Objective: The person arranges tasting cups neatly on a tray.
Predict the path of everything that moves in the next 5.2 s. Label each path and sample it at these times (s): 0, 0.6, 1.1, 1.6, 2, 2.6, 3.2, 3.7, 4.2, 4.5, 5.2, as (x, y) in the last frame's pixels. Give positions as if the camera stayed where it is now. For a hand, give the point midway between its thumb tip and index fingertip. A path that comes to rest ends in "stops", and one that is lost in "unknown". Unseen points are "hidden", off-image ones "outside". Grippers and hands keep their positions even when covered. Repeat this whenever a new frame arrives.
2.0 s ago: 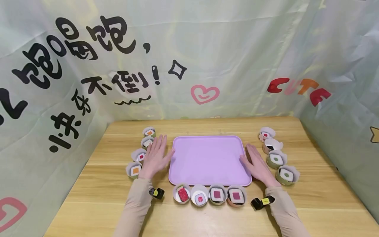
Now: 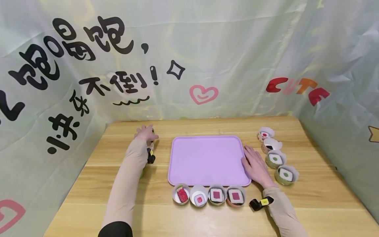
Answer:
cup with orange-centered sushi: hidden hidden hidden (154, 126) (162, 128) (170, 135) (177, 140) (180, 143) stops
left hand: (157, 130) (155, 132) (155, 130) (160, 126) (168, 128) (177, 134) (183, 139) (188, 143) (187, 142) (184, 141) (184, 141)

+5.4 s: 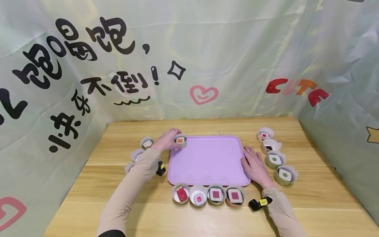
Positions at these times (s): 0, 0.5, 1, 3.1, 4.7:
left hand: (184, 140) (184, 140) (184, 140) (153, 134) (156, 144)

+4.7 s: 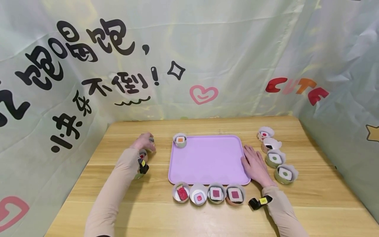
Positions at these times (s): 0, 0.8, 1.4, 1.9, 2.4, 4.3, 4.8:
cup with pale-centered sushi: (149, 143) (148, 143) (149, 142) (151, 139) (154, 136) (173, 130) (179, 130)
left hand: (156, 144) (154, 144) (155, 143) (157, 141) (158, 136) (178, 129) (184, 129)

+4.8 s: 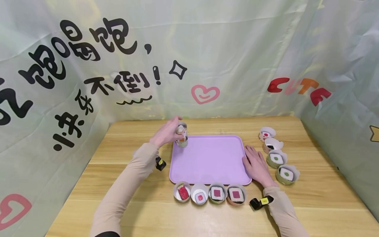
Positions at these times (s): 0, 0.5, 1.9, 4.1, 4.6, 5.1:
cup with pale-centered sushi: (181, 130) (186, 130) (196, 136) (197, 140) stops
left hand: (185, 128) (191, 129) (202, 137) (199, 136) (188, 130) (169, 132)

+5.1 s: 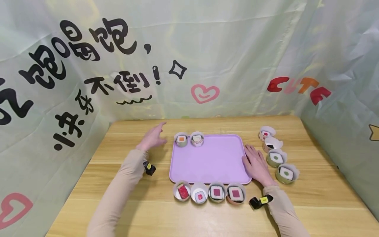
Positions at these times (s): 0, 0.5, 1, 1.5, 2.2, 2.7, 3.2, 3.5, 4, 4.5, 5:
cup with red-centered sushi: (141, 155) (141, 155) (141, 155) (142, 155) (142, 155) (142, 153) (146, 145) (150, 141) (155, 137) (162, 136) (172, 134)
left hand: (169, 131) (156, 139) (150, 151) (150, 156) (150, 157) (150, 155) (152, 146) (156, 141) (161, 136) (168, 135) (179, 133)

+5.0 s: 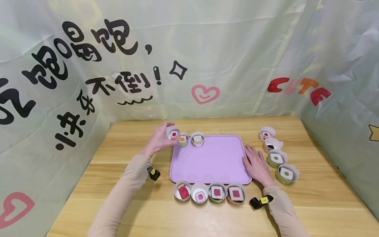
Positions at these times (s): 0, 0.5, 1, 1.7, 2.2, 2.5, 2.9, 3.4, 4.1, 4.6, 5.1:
cup with red-centered sushi: (173, 134) (186, 133) (195, 133) (207, 134) (212, 137) (214, 139) stops
left hand: (179, 133) (192, 133) (201, 132) (214, 133) (219, 136) (221, 138) (222, 139) (221, 140) stops

